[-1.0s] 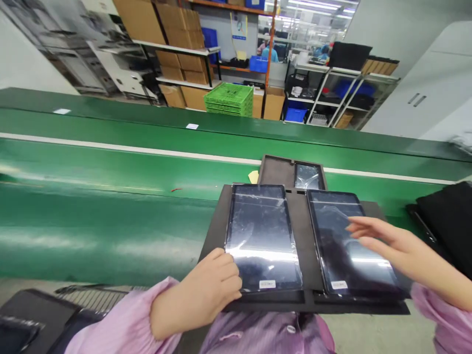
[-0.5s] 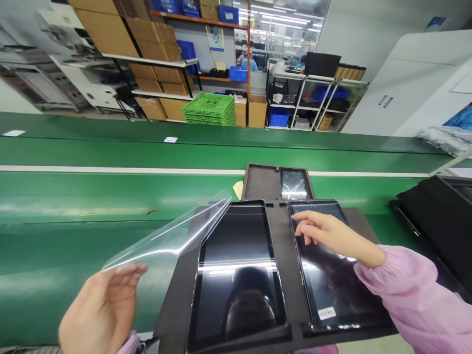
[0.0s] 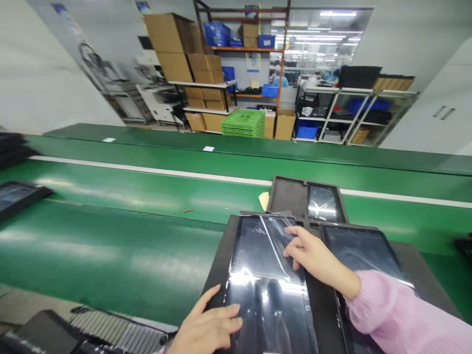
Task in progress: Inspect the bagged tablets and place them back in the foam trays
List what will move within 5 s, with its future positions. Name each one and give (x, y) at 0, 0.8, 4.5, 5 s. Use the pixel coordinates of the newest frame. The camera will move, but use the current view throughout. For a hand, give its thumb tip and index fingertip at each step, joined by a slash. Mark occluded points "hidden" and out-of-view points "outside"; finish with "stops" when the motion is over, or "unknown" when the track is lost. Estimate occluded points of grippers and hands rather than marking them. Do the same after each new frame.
clear plastic film with label: (269, 280) (273, 336) hidden hidden
left hand: outside/(230, 351) (233, 348)/(251, 333) unknown
right hand: (288, 249)/(283, 234) (335, 340)/(317, 293) unknown

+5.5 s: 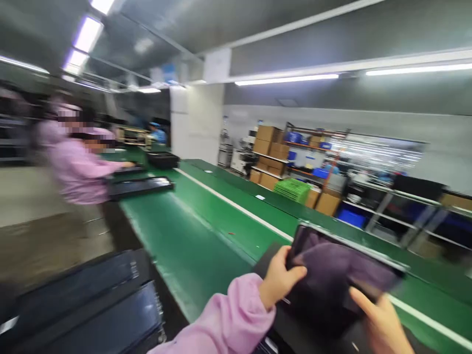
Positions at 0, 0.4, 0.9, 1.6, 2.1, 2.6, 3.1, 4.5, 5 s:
black tablet in clear wrap: (339, 280) (335, 307) (345, 342) (333, 332) (323, 302) (331, 295) (331, 296) (334, 303) (331, 301)
black tablet in clear wrap: hidden (346, 270) (346, 321) (331, 308) (326, 247) (341, 297) (341, 300) (348, 310) (352, 312)
left hand: (304, 272)/(298, 256) (313, 269)/(310, 257) (303, 321)/(305, 306) (298, 305)/(303, 296) (301, 247)/(295, 243) (327, 272)/(330, 294) (320, 261)/(316, 253) (334, 274)/(335, 261) (334, 274)/(335, 262)
right hand: (345, 277)/(341, 270) (375, 307)/(364, 285) outside/(376, 342) outside/(372, 337) (362, 323)/(349, 300) (333, 315)/(335, 270) (329, 320)/(335, 269) (345, 275)/(341, 261) (347, 279)/(344, 266)

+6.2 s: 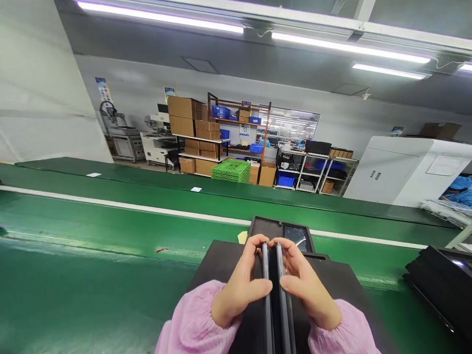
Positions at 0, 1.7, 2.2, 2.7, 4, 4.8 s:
black tablet in clear wrap: (267, 297) (293, 306) (284, 265) (277, 258) (279, 269) (279, 294)
black tablet in clear wrap: (283, 297) (306, 309) (295, 266) (287, 259) (287, 270) (289, 295)
left hand: (271, 284)/(268, 243) (281, 244)/(282, 218) (276, 214)/(276, 206) unknown
right hand: (280, 279)/(273, 243) (296, 240)/(285, 219) unknown

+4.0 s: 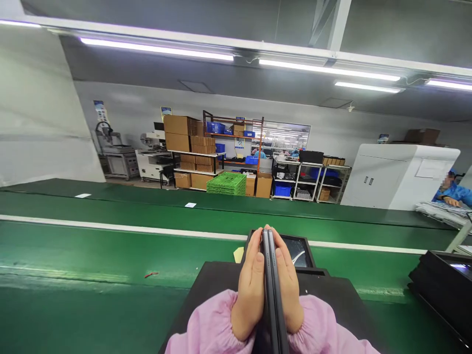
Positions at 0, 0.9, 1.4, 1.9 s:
black tablet in clear wrap: (268, 290) (272, 318) (270, 319) (285, 270)
black tablet in clear wrap: (277, 290) (284, 318) (285, 318) hidden
left hand: (257, 251)/(259, 232) (256, 238)/(256, 227) (258, 239)/(256, 232) (229, 247)/(250, 254)
right hand: (279, 248)/(270, 231) (269, 238)/(263, 229) (275, 265)/(253, 263) (321, 272)/(323, 269)

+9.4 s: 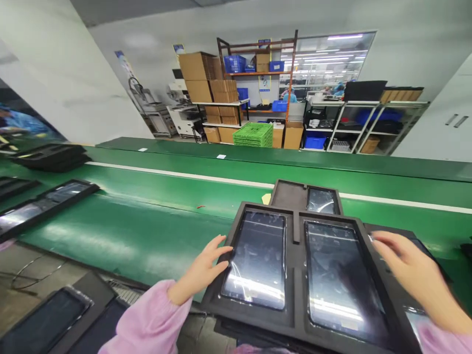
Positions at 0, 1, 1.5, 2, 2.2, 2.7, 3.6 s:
black foam tray with two tablets: (296, 270) (296, 262) (296, 261) (295, 276) (297, 270) stops
clear plastic film with label: (258, 258) (260, 252) (253, 269) (253, 269) (253, 252) (263, 218) (261, 247)
left hand: (226, 259)/(232, 248) (235, 245)/(231, 227) (237, 246)/(241, 239) (239, 235)/(239, 222) (245, 226)/(240, 204) (245, 228)/(240, 205) (313, 278)/(320, 259)
right hand: (354, 238)/(350, 237) (282, 213)/(281, 214) (256, 278)/(259, 290) (285, 292)/(271, 288) (274, 269)/(270, 272) (275, 228)/(273, 229) (351, 229)/(349, 233)

